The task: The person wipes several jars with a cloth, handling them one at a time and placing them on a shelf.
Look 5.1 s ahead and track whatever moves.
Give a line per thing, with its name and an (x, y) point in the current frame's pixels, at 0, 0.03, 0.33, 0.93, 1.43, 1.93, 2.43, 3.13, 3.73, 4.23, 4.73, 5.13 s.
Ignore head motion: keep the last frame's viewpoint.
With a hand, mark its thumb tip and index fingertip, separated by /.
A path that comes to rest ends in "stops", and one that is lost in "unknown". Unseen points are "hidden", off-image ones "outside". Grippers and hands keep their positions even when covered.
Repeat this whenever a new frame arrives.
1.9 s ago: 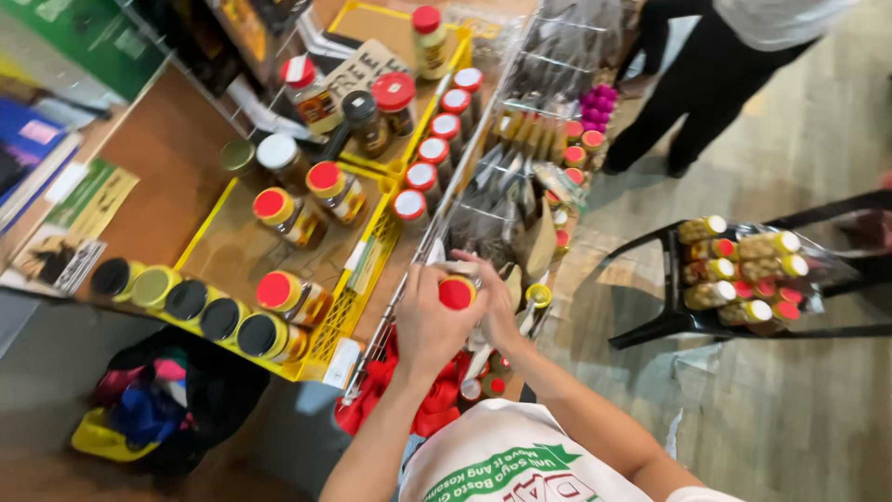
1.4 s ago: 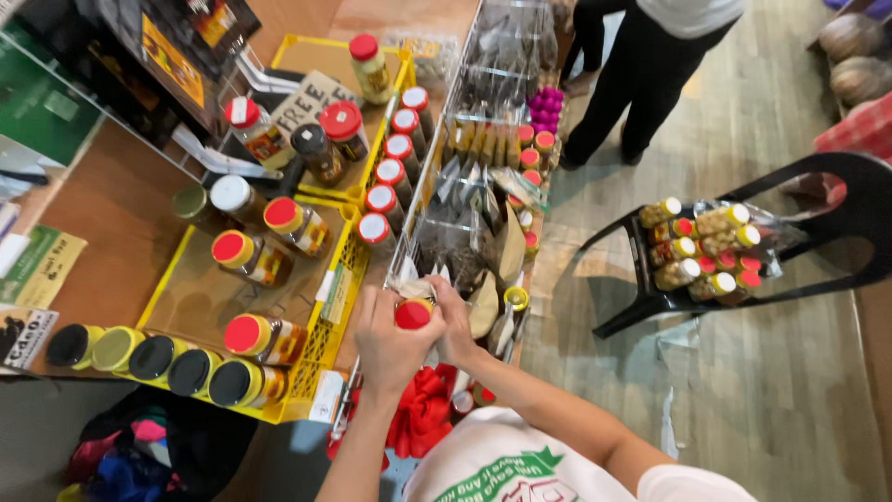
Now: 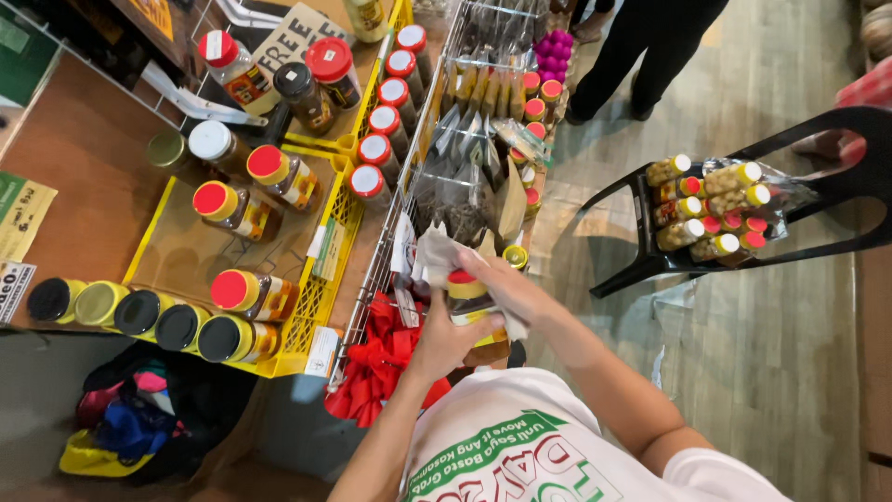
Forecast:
red-lidded honey jar: (472, 305) (475, 307) (479, 318) (473, 323) (464, 317) (448, 313) (445, 311) (448, 312) (444, 312) (436, 295) (455, 304) (439, 283)
beige cloth: (443, 258) (443, 258) (464, 254) (467, 251) (465, 257) (442, 247) (452, 254) (458, 261) (449, 261) (474, 243) (437, 242) (427, 225)
left hand: (501, 332)/(470, 291) (503, 338)/(474, 292) (497, 357)/(481, 308) (491, 338)/(484, 319) (469, 312)/(469, 312) (449, 319)/(468, 310) (449, 315)/(458, 305) (454, 314)/(452, 289) (449, 311)/(450, 293) (443, 308)/(433, 280) (465, 302)/(458, 299) (467, 298)/(437, 283)
right hand: (452, 272)/(451, 281) (446, 278)/(450, 286) (448, 304)/(454, 281) (447, 306)/(455, 290) (485, 266)/(457, 259) (467, 261)/(468, 288) (457, 267)/(463, 281) (465, 270)/(449, 260) (466, 276)/(442, 258) (477, 242)/(480, 234) (455, 286)/(434, 263) (470, 238)/(422, 242)

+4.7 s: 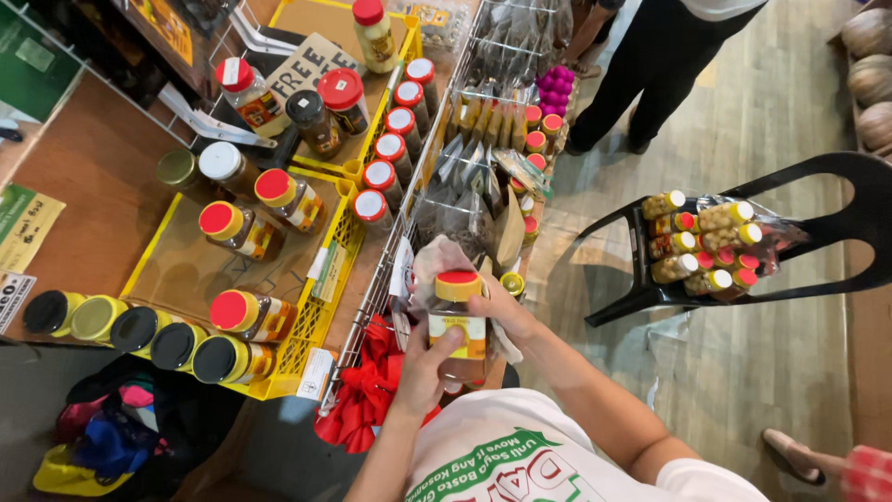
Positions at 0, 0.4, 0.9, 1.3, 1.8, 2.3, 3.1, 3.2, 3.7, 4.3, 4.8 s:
red-lidded honey jar: (457, 328) (442, 306) (417, 306) (443, 321) (462, 327) (428, 319) (427, 326) (418, 315) (476, 319) (205, 309) (179, 277)
beige cloth: (442, 265) (434, 248) (453, 365) (475, 362) (493, 315) (480, 363) (461, 370) (451, 287) (525, 344) (422, 340) (421, 353)
left hand: (467, 326)/(460, 322) (469, 322)/(440, 306) (446, 326)/(394, 316) (481, 360)/(419, 297) (479, 361)/(437, 305) (425, 329)/(385, 292) (416, 311)/(373, 276) (397, 301)/(352, 285) (461, 348)/(424, 296) (227, 296)/(139, 290) (204, 270)/(165, 264)
right hand: (458, 310)/(438, 285) (475, 264)/(427, 264) (461, 293)/(402, 292) (462, 282)/(426, 297) (454, 278)/(417, 307) (467, 290)/(412, 308) (459, 326)/(432, 319) (469, 328)/(440, 319) (508, 300)/(490, 293) (446, 308)/(401, 321) (411, 338)/(387, 352)

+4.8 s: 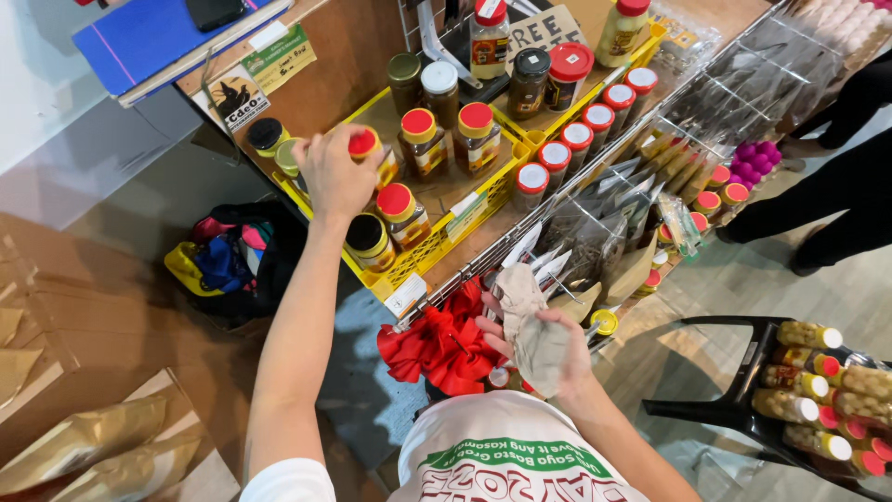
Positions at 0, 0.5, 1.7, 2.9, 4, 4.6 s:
red-lidded honey jar: (372, 156) (374, 187) stops
red-lidded honey jar: (424, 142) (424, 142) (424, 142) (429, 143) (536, 262) (552, 285)
beige cloth: (531, 323) (541, 330) (527, 281) (536, 297) (570, 236) (558, 338)
left hand: (387, 161)/(366, 142) (389, 186)/(380, 174) (514, 297)/(507, 266) (438, 138)/(437, 116) (570, 305)/(524, 244) (573, 323)/(539, 262)
right hand: (530, 306)/(501, 306) (556, 321)/(505, 284) (520, 308)/(521, 288) (560, 300)/(558, 288) (579, 275)/(555, 265) (537, 314)/(529, 320)

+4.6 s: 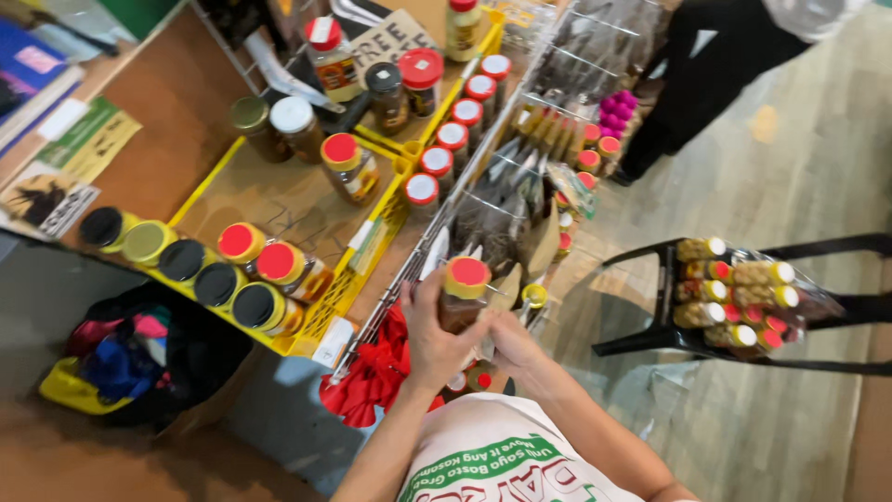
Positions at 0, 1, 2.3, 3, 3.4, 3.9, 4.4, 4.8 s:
red-lidded honey jar: (464, 293) (411, 321) (447, 329) (443, 326) (451, 353) (432, 343) (432, 333) (415, 317)
beige cloth: (488, 339) (391, 297) (417, 293) (430, 281) (428, 301) (412, 304) (408, 287) (458, 336)
left hand: (494, 324)/(444, 276) (395, 294)/(410, 271) (419, 334)/(416, 301) (462, 373)/(435, 309) (445, 395)/(461, 347) (416, 367)/(464, 358) (437, 360)/(445, 368) (442, 348)/(423, 334)
right hand: (462, 322)/(456, 331) (421, 323)/(407, 275) (419, 289)/(430, 299) (417, 304)/(439, 277) (418, 339)/(422, 297) (442, 278)/(408, 296) (432, 276)/(446, 307) (422, 271)/(433, 285)

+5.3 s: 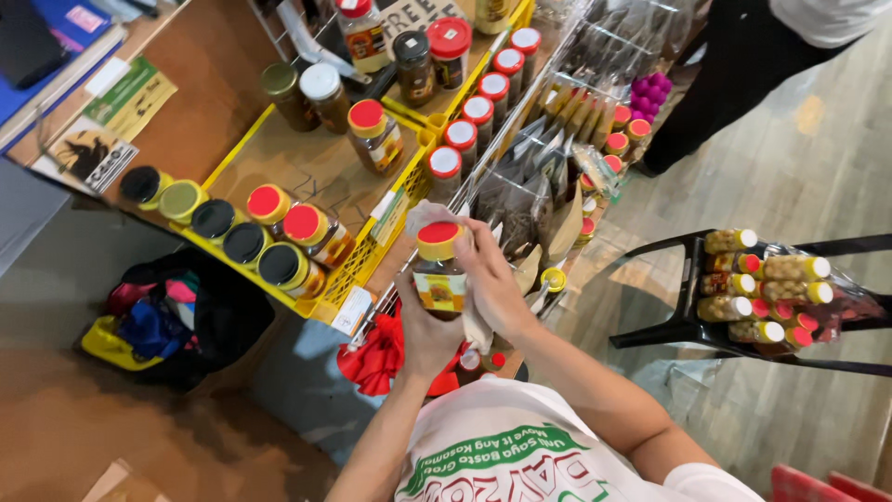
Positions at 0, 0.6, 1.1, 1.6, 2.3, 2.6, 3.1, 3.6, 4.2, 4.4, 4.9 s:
red-lidded honey jar: (440, 269) (444, 257) (428, 263) (458, 261) (480, 258) (481, 261) (477, 267) (485, 277) (495, 276) (496, 280) (476, 283)
beige cloth: (474, 318) (459, 302) (462, 287) (486, 320) (482, 297) (472, 272) (461, 267) (459, 285) (476, 290) (468, 295) (434, 289)
left hand: (479, 306)/(429, 273) (459, 299)/(408, 248) (432, 285)/(402, 250) (491, 299)/(456, 277) (493, 291)/(469, 310) (478, 277)/(445, 232) (463, 264)/(443, 230) (463, 283)/(463, 257) (478, 284)/(457, 242) (466, 294)/(481, 283) (438, 291)/(426, 267)
right hand: (459, 247)/(451, 229) (481, 237)/(465, 227) (466, 273)/(472, 255) (481, 278)/(484, 245) (508, 258)/(500, 254) (504, 257)/(496, 247) (496, 263)/(472, 251) (501, 274)/(486, 247) (486, 277)/(490, 247) (495, 282)/(492, 251) (475, 298)/(469, 259)

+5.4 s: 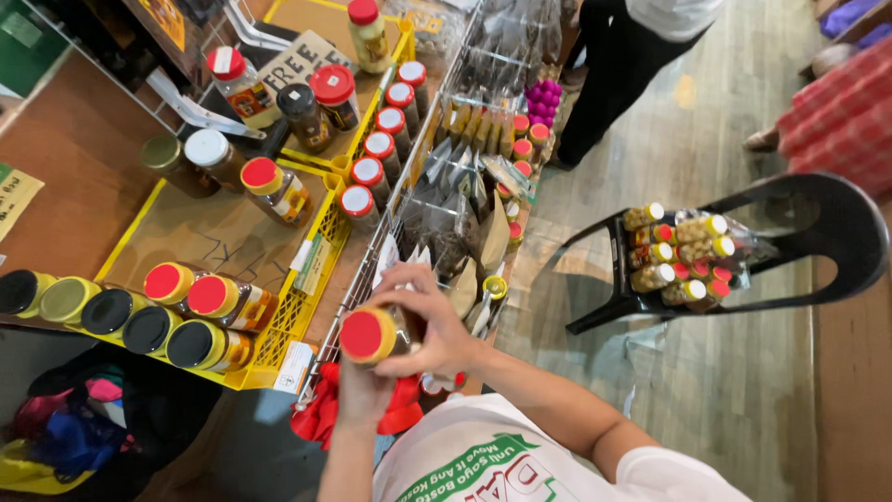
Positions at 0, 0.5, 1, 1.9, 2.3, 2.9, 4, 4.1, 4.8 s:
red-lidded honey jar: (385, 333) (397, 336) (388, 352) (331, 341) (353, 330) (356, 325) (341, 304) (355, 303) (353, 305)
beige cloth: (365, 374) (329, 314) (341, 308) (355, 298) (372, 334) (369, 320) (403, 315) (407, 319) (386, 306)
left hand: (355, 332)/(384, 316) (305, 323)/(301, 309) (345, 322)/(321, 324) (318, 353)/(306, 318) (322, 341)/(333, 307) (337, 342)/(323, 316) (364, 318)/(293, 294) (394, 323)/(310, 294) (350, 328)/(314, 303)
right hand: (379, 378)/(368, 317) (403, 348)/(376, 313) (396, 360)/(365, 326) (370, 345)/(375, 332) (356, 344)/(357, 308) (363, 298)/(354, 278) (404, 278)/(368, 281) (397, 286)/(367, 296) (389, 284)/(391, 266)

